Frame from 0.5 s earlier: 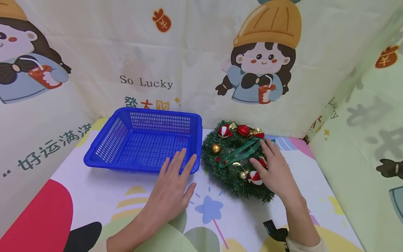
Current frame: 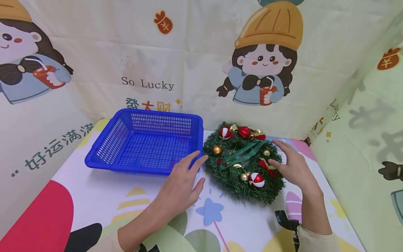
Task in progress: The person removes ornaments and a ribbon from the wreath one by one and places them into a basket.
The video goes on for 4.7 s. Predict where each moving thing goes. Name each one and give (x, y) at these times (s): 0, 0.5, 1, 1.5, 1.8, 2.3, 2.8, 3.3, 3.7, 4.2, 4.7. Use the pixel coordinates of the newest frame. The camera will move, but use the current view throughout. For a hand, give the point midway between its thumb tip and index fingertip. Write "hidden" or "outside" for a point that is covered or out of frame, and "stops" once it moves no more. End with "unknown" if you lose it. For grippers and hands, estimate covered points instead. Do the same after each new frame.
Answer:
left hand: (206, 169) (218, 171) (227, 170) (234, 170) (235, 169) (234, 169) (233, 169) (233, 169) (232, 169) (235, 170) (244, 172)
right hand: (272, 151) (271, 156) (270, 159) (271, 161) (271, 161) (271, 160) (271, 161) (271, 161) (271, 164) (271, 169) (271, 170)

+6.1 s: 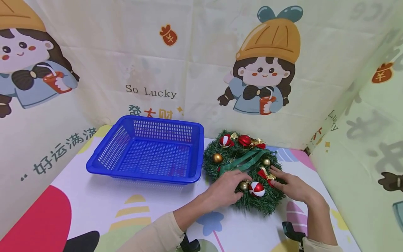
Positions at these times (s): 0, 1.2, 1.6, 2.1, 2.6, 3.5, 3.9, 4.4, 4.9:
small pale gold ball ornament: (244, 185) (241, 186) (242, 186) (240, 181) (228, 171) (189, 153) (188, 154) (187, 155) (186, 157)
left hand: (248, 189) (246, 189) (247, 188) (245, 183) (232, 173) (191, 155) (190, 155) (189, 155) (187, 157)

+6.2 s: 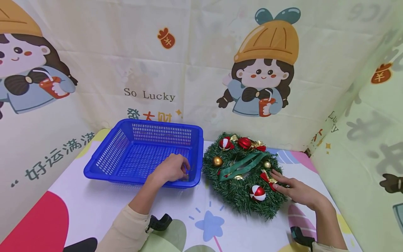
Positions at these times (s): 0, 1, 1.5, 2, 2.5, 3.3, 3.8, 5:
left hand: (187, 175) (190, 166) (194, 158) (203, 155) (220, 168) (246, 183) (256, 188) (261, 195)

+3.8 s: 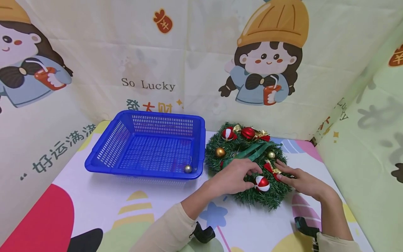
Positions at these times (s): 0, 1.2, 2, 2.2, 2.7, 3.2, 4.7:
red and white ball ornament: (262, 183) (262, 184) (261, 185) (261, 184) (261, 183) (257, 181) (219, 152)
left hand: (260, 181) (265, 187) (263, 188) (263, 187) (264, 186) (260, 183) (220, 155)

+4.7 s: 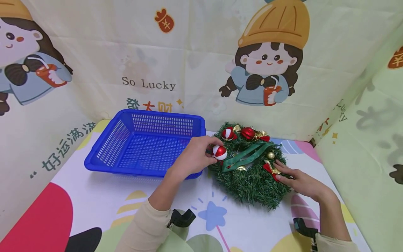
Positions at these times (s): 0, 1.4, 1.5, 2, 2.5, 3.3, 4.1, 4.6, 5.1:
red and white ball ornament: (219, 152) (189, 148) (189, 149) (188, 152) (189, 153) stops
left hand: (220, 155) (189, 150) (189, 151) (189, 154) (190, 154) (191, 153) (192, 148) (194, 143) (196, 137)

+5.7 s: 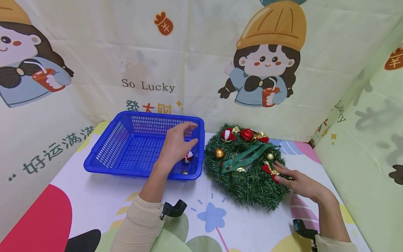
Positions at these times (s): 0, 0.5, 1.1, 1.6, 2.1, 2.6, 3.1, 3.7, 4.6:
left hand: (197, 133) (199, 133) (204, 134) (210, 137) (215, 140) (219, 143) (224, 146) (233, 154) (247, 164)

